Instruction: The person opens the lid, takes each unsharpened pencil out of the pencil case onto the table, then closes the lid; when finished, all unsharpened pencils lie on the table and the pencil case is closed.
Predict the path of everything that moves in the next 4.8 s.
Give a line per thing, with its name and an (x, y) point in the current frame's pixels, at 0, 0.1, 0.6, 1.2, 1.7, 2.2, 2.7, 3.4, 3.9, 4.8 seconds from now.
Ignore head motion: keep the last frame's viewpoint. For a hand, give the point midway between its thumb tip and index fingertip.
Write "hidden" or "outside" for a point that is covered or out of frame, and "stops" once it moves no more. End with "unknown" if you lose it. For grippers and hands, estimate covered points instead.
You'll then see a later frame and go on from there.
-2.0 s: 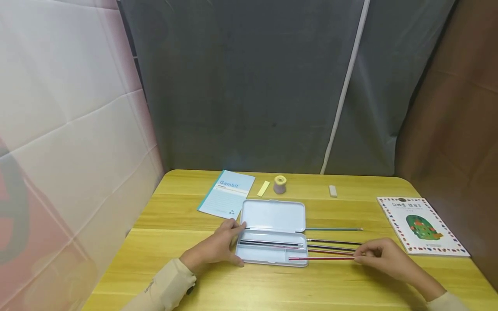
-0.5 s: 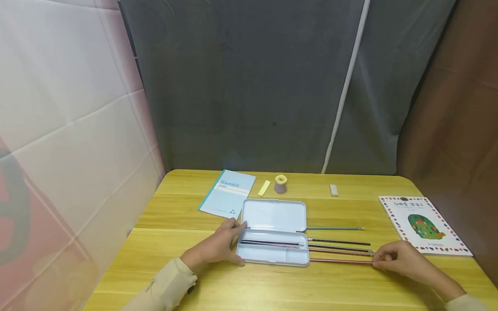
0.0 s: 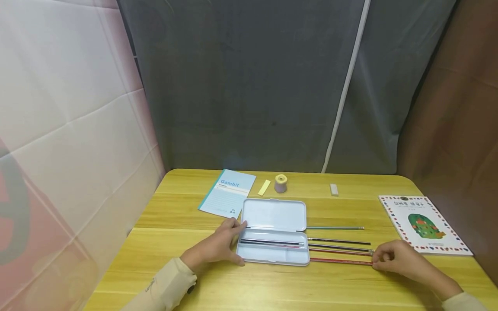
dark striped pencil: (272, 241) (272, 241) (272, 241) (272, 241) (272, 241) (271, 241) (273, 239) (282, 240) (308, 250) (342, 270)
right hand: (359, 263) (359, 263) (336, 245) (296, 240) (290, 243) (289, 243) (289, 243) (299, 242) (327, 252) (363, 270)

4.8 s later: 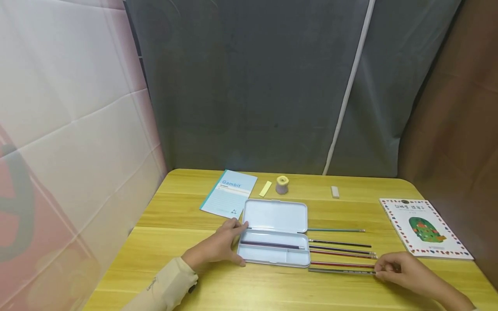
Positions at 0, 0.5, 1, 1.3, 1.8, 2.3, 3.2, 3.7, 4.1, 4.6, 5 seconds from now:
dark striped pencil: (272, 244) (272, 244) (272, 244) (272, 244) (272, 244) (272, 244) (272, 242) (276, 239) (291, 242) (318, 262) (325, 278)
right hand: (364, 272) (360, 273) (354, 264) (331, 247) (297, 241) (290, 243) (290, 244) (294, 240) (311, 244) (339, 262) (348, 275)

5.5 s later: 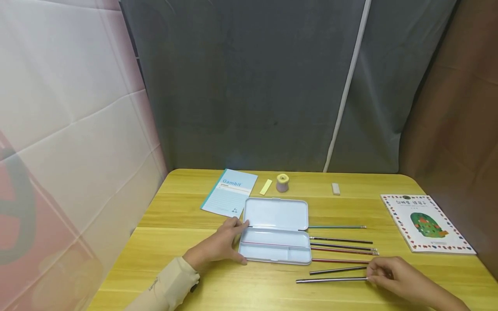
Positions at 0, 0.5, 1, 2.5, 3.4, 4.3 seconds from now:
right hand: (356, 276) (361, 278) (362, 277) (289, 243) (289, 244) (291, 238)

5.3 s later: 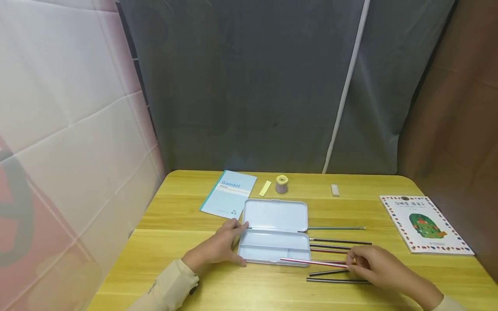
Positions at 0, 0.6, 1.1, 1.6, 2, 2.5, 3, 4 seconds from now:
red striped pencil: (317, 263) (331, 287) (338, 290) stops
light blue pencil case: (275, 232) (275, 232) (275, 232) (275, 232) (275, 232) (275, 232) (275, 232) (274, 243)
right hand: (335, 265) (352, 285) (357, 287) (357, 288) (354, 279) (319, 228) (300, 202) (293, 226)

